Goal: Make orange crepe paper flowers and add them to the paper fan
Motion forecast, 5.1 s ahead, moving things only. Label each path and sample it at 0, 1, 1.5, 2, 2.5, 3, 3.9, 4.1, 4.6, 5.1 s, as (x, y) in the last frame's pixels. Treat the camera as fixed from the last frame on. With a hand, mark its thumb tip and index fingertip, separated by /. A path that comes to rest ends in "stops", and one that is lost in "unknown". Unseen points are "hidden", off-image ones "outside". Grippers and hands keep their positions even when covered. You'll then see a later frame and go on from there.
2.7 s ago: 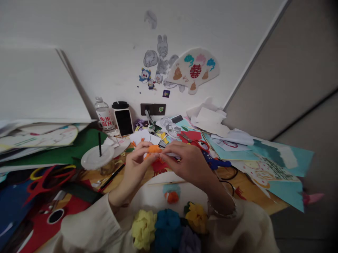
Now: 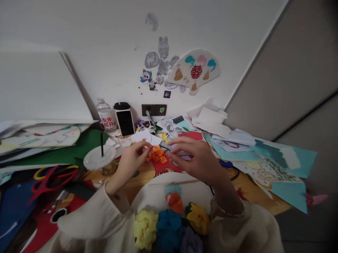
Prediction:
white tape roll: (182, 156) (172, 165) (174, 171) (178, 173) (177, 176) (176, 171) (178, 171) (178, 170) (178, 167) (183, 168)
orange crepe paper petal: (147, 149) (157, 154) (157, 152) (157, 155) (159, 155) (159, 154) (161, 152) stops
left hand: (151, 149)/(151, 149) (157, 153)/(153, 144) (158, 155)/(153, 144) (159, 155)/(153, 145) (159, 155)/(153, 145) (159, 155)/(153, 145) (161, 156)/(154, 148) (163, 157)/(157, 148) (161, 156)/(157, 152) (162, 157)/(159, 154)
right hand: (171, 154)/(171, 157) (159, 164)/(158, 168) (166, 157)/(156, 157) (163, 159)/(154, 150) (165, 158)/(157, 151) (164, 159)/(163, 146) (161, 155)/(165, 156) (161, 154)/(165, 156) (161, 156)/(165, 150) (163, 158)/(170, 157)

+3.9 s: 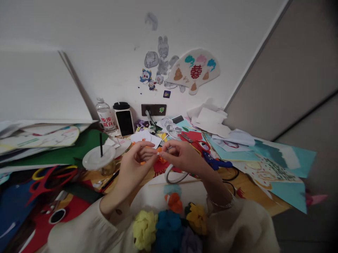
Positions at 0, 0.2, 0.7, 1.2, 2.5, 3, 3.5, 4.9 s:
white tape roll: (177, 171) (177, 170) (178, 167) (182, 168) hidden hidden hidden (195, 147)
orange crepe paper petal: (160, 153) (160, 152) (161, 153) (162, 153) (159, 153) (159, 153) (146, 151) (172, 196)
left hand: (160, 156)/(154, 148) (162, 157)/(156, 148) (160, 156)/(156, 152) (161, 157)/(158, 154) (160, 155)/(160, 156) (159, 157)/(160, 159) (149, 153)/(150, 156) (174, 205)/(180, 193)
right hand: (160, 155)/(164, 157) (161, 154)/(164, 157) (160, 156)/(164, 150) (162, 158)/(170, 157) (164, 157)/(164, 160) (164, 158)/(165, 163) (158, 157)/(153, 157) (187, 139)/(184, 141)

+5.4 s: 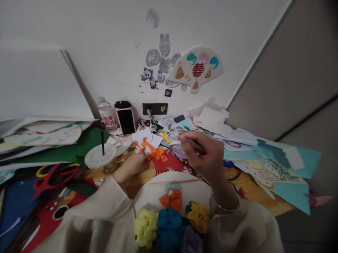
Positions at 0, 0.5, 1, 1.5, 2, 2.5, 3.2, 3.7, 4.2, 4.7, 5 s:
white tape roll: (190, 145) (186, 145) (178, 162) (169, 166) (171, 166) (172, 165) (172, 162) (176, 158) (181, 154) (187, 149) (188, 148)
orange crepe paper petal: hidden (147, 158) (159, 159) (154, 152) (158, 152) (158, 152) (158, 152) (156, 151) (137, 144) (172, 196) (172, 199)
left hand: (148, 163)/(149, 164) (145, 162)/(146, 164) (159, 162)/(156, 164) (159, 156)/(157, 154) (161, 159)/(158, 155) (162, 158)/(160, 155) (157, 154)/(156, 156) (157, 157)/(155, 157) (139, 139)/(137, 147) (168, 199)/(172, 207) (172, 212)/(178, 205)
right hand: (183, 141)/(180, 141) (184, 139)/(176, 137) (172, 154)/(159, 137) (162, 154)/(156, 134) (162, 155)/(158, 139) (162, 156)/(158, 141) (159, 157)/(162, 158) (163, 156)/(162, 159) (178, 149)/(174, 148) (181, 143)/(177, 144) (181, 143)/(178, 144)

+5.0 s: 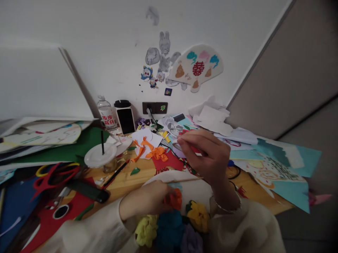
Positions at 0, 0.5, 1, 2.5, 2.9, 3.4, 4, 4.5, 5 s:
white tape roll: (188, 147) (186, 148) (182, 148) (181, 160) (180, 160) (181, 159) (181, 159) hidden hidden
orange crepe paper petal: hidden hidden hidden (169, 148) (168, 149) (170, 148) (168, 148) (162, 147) (152, 139)
left hand: (173, 211)/(178, 204) (151, 157)/(150, 157) (151, 154)/(149, 156) (168, 158)/(162, 156) (167, 156)/(164, 156) (161, 154)/(158, 156) (169, 156)/(165, 153) (161, 153)/(157, 159) (153, 146)/(151, 149)
right hand: (181, 142)/(178, 143) (179, 142)/(176, 144) (175, 144)/(170, 144) (170, 156)/(162, 133) (171, 156)/(161, 134) (167, 156)/(174, 156) (170, 154)/(169, 157) (166, 155)/(165, 158) (177, 148)/(172, 150)

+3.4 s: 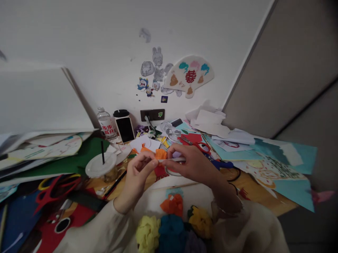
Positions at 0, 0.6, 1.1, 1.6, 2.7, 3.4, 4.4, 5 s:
white tape roll: (176, 164) (177, 164) hidden hidden (184, 153) (182, 154) (185, 155) (181, 157)
orange crepe paper petal: (161, 155) (159, 154) (154, 154) (146, 147) hidden (170, 194) stops
orange crepe paper petal: hidden hidden hidden hidden hidden (162, 165) (162, 165) (155, 154)
left hand: (157, 160)/(155, 163) (166, 161)/(162, 159) (157, 159)/(155, 165) (150, 153)/(149, 156) unknown
right hand: (164, 162)/(170, 161) (166, 160)/(165, 162) (162, 161)/(162, 163) (171, 154)/(167, 156) (181, 145)/(178, 146) (177, 146)/(175, 147) (179, 147)/(177, 148) (171, 151)/(170, 154)

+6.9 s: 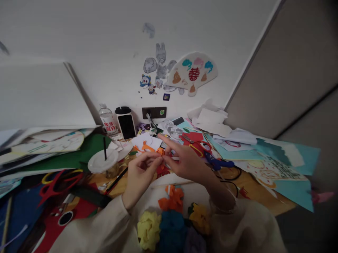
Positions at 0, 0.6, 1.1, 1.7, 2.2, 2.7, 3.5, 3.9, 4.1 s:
white tape roll: (174, 161) (174, 162) (174, 162) hidden hidden (186, 151) (186, 152) (185, 152) (183, 154)
orange crepe paper petal: (161, 153) (161, 152) (159, 152) (160, 158) (154, 154) (176, 197) (178, 194) stops
left hand: (164, 158)/(162, 157) (158, 156)/(155, 156) (160, 158)/(156, 155) (163, 163)/(162, 168) (156, 156)/(156, 158) (176, 203)/(176, 204) (163, 168)/(166, 167) (163, 165)/(160, 169) (158, 150)/(156, 156)
right hand: (166, 157)/(159, 136) (163, 156)/(166, 158) (163, 158)/(164, 157) (167, 163)/(166, 164) (169, 156)/(166, 160) (184, 145)/(181, 146) (184, 144)/(181, 144) (182, 144)/(180, 145) (177, 146)/(173, 148)

